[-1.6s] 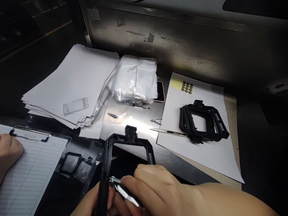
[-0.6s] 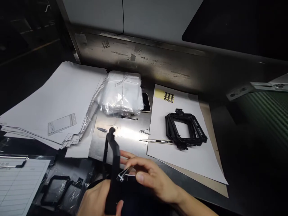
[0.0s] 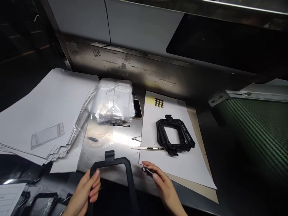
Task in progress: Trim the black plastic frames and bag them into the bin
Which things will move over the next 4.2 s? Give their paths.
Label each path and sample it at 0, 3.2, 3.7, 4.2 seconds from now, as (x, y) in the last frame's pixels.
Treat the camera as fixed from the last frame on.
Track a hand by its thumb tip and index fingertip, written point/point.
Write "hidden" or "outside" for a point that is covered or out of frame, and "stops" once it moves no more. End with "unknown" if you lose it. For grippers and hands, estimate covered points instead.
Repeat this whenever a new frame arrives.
black plastic frame: (112, 186) outside outside hidden
right hand: (153, 173)/(147, 169) outside (15, 211)/outside (15, 215)/(21, 215)

